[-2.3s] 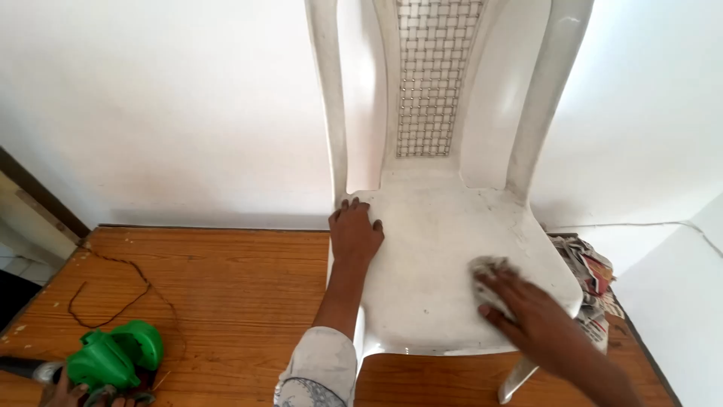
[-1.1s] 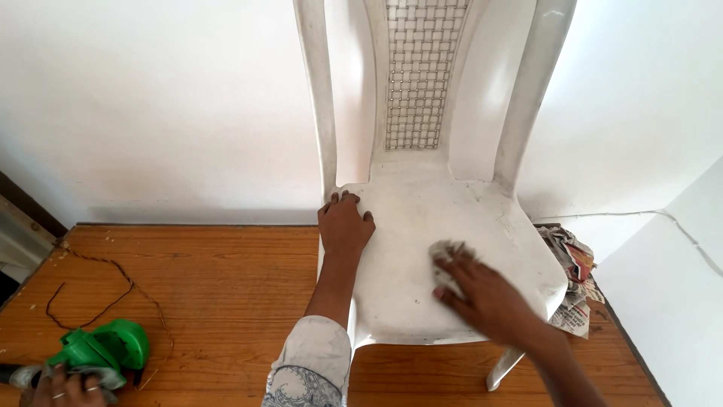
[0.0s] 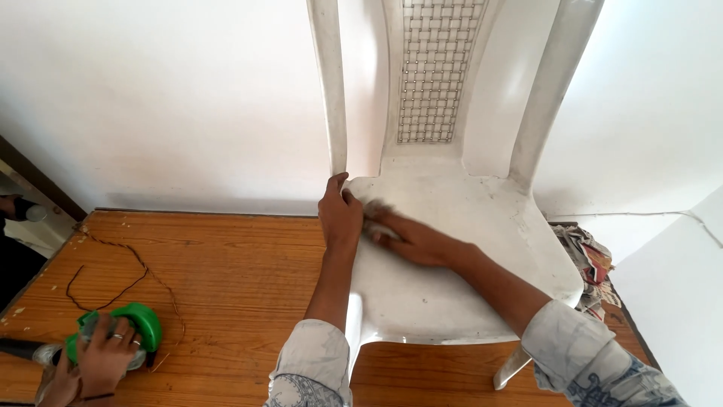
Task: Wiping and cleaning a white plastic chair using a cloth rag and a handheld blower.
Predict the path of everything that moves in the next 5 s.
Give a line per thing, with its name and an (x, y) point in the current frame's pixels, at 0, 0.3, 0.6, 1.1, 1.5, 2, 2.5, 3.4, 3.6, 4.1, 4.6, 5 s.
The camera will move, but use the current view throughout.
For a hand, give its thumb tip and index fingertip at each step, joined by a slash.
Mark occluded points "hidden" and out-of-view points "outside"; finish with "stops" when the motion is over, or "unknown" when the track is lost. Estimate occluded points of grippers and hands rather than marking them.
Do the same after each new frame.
grey cloth rag: (380, 219) (390, 213) (394, 220) (381, 215) (361, 205) (382, 215) (353, 204) (358, 261) (359, 281) (352, 222) (441, 252) (426, 259)
left hand: (346, 191)/(345, 176) (405, 199)/(388, 177) (417, 230)/(391, 192) (397, 224)/(394, 208) (377, 221)/(375, 204) (393, 228)/(390, 207) (369, 210)/(343, 189) (387, 268)/(356, 239) (389, 292)/(357, 264) (379, 230)/(356, 204) (467, 266)/(443, 241) (457, 276)/(432, 242)
right hand: (376, 238)/(368, 214) (386, 238)/(389, 189) (434, 198)/(423, 182) (475, 200)/(504, 184) (472, 201)/(497, 185) (473, 204)/(497, 186) (472, 205)/(495, 188) (477, 209)/(499, 189) (478, 210)/(500, 191) (475, 206)/(499, 186) stops

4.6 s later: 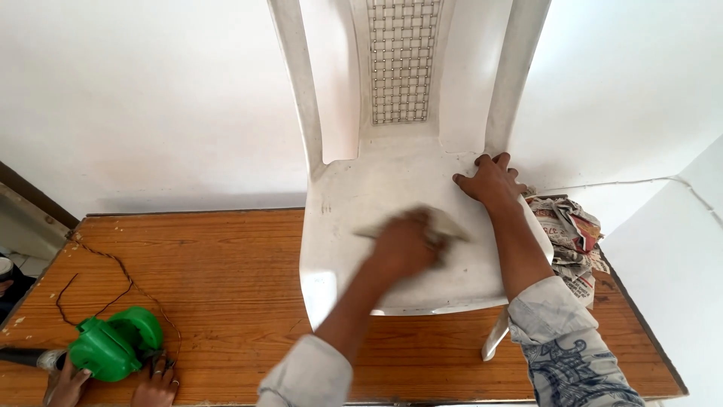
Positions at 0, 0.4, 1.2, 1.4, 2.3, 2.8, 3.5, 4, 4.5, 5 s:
grey cloth rag: (420, 232) (404, 239) (415, 273) (394, 236) (416, 195) (487, 196) (482, 179) (455, 217) (447, 176) (458, 185)
left hand: (445, 244)/(423, 220) (433, 253)/(410, 222) (433, 279)/(414, 243) (422, 246)/(399, 218) (331, 183)/(328, 182) (372, 195)/(370, 198) (380, 217)/(371, 203) (386, 218)/(369, 198) (385, 208)/(372, 192) (384, 208)/(378, 198)
right hand: (454, 181)/(480, 165) (455, 181)/(480, 165) (453, 184)/(477, 167) (453, 186)/(475, 166) (381, 209)/(382, 192) (458, 210)/(459, 182) (440, 196)/(442, 169) (432, 241)/(423, 214) (413, 193)/(415, 170) (442, 205)/(461, 176)

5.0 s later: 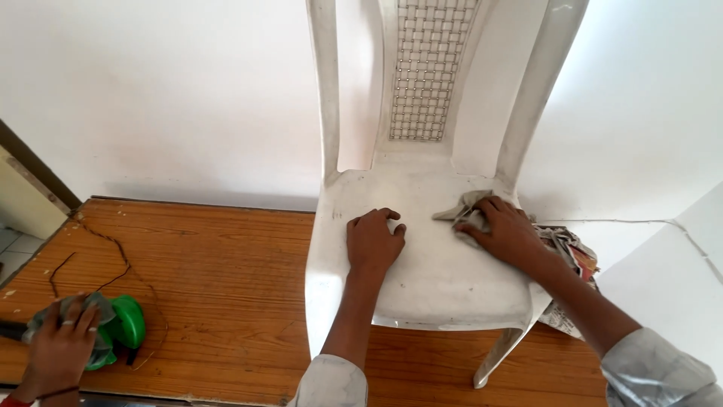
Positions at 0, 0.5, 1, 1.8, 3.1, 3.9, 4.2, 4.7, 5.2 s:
grey cloth rag: (472, 213) (461, 182) (467, 186) (491, 194) (480, 193) (480, 201) (458, 199) (467, 190) (446, 176)
right hand: (456, 230)/(475, 204) (453, 195)/(459, 173) (453, 202)/(465, 175) (468, 207)/(489, 181) (456, 204)/(481, 176) (459, 216)/(483, 187) (444, 218)/(453, 192) (448, 209)/(460, 180) (430, 193)/(449, 165)

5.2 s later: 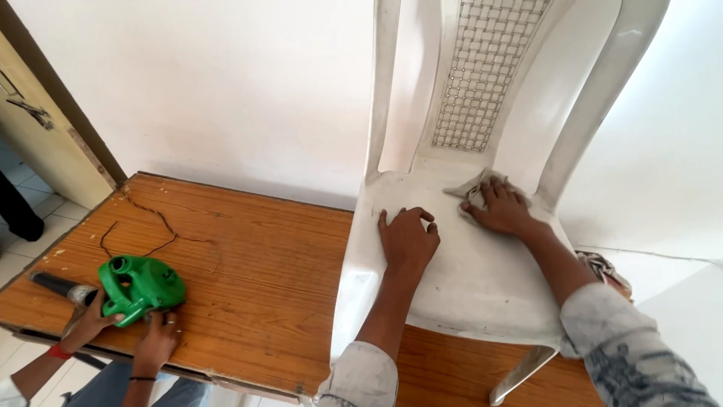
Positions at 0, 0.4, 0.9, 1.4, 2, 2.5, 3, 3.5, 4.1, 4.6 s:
grey cloth rag: (483, 191) (485, 198) (489, 198) (497, 207) (512, 202) (498, 209) (501, 217) (563, 137) (572, 84) outside
left hand: (432, 228)/(430, 223) (431, 228)/(429, 226) (428, 227)/(428, 225) (425, 227)/(425, 225) (427, 231)/(426, 227) (428, 234)/(428, 230) (432, 234)/(431, 231) (439, 238)/(436, 234) (445, 242)/(441, 239) (443, 249)/(440, 241)
right hand: (465, 206)/(487, 180) (466, 205)/(496, 185) (472, 208)/(493, 187) (482, 221)/(499, 195) (494, 216)/(513, 190) (480, 225)/(494, 199) (495, 229)/(491, 212) (588, 155)/(575, 126) (562, 107)/(578, 69) outside

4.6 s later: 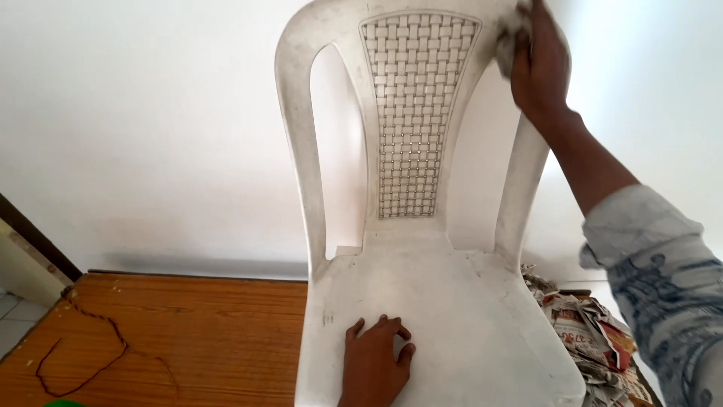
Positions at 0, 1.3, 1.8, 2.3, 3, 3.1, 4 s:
grey cloth rag: (512, 43) (368, 112) (285, 60) (306, 234) (371, 315) (427, 312) outside
left hand: (406, 348)/(403, 337) (409, 356)/(411, 342) (408, 353)/(410, 342) (406, 349)/(408, 335) (376, 307)/(374, 312) (395, 315)/(383, 308) outside/(468, 383)
right hand: (519, 39)/(521, 3) (376, 134)/(357, 102) (293, 81)/(283, 34) (327, 249)/(294, 252) (382, 350)/(360, 320) (432, 345)/(415, 317) (543, 361)/(534, 342)

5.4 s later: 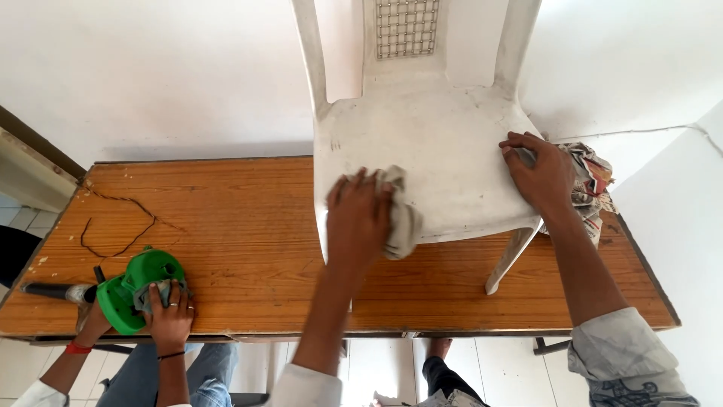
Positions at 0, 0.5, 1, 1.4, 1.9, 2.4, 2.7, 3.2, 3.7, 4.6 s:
grey cloth rag: (390, 210) (389, 178) (456, 188) (400, 172) (348, 173) (322, 137) (327, 161) (394, 113) (457, 109) (468, 180)
left hand: (384, 188)/(375, 175) (397, 163)/(390, 161) (465, 173)/(468, 143) (448, 181)/(434, 163) (396, 178)/(370, 158) (361, 143)/(334, 122) (376, 166)/(345, 142) (440, 120)/(419, 99) (504, 115)/(485, 93) (519, 211)/(512, 176)
right hand: (507, 150)/(506, 143) (508, 151)/(505, 142) (509, 149)/(506, 143) (510, 148)/(506, 143) (509, 150)/(507, 146) (509, 150)/(505, 146) (506, 154)/(503, 151) (506, 157)/(503, 155) (510, 158)/(508, 157) (536, 152)/(533, 152)

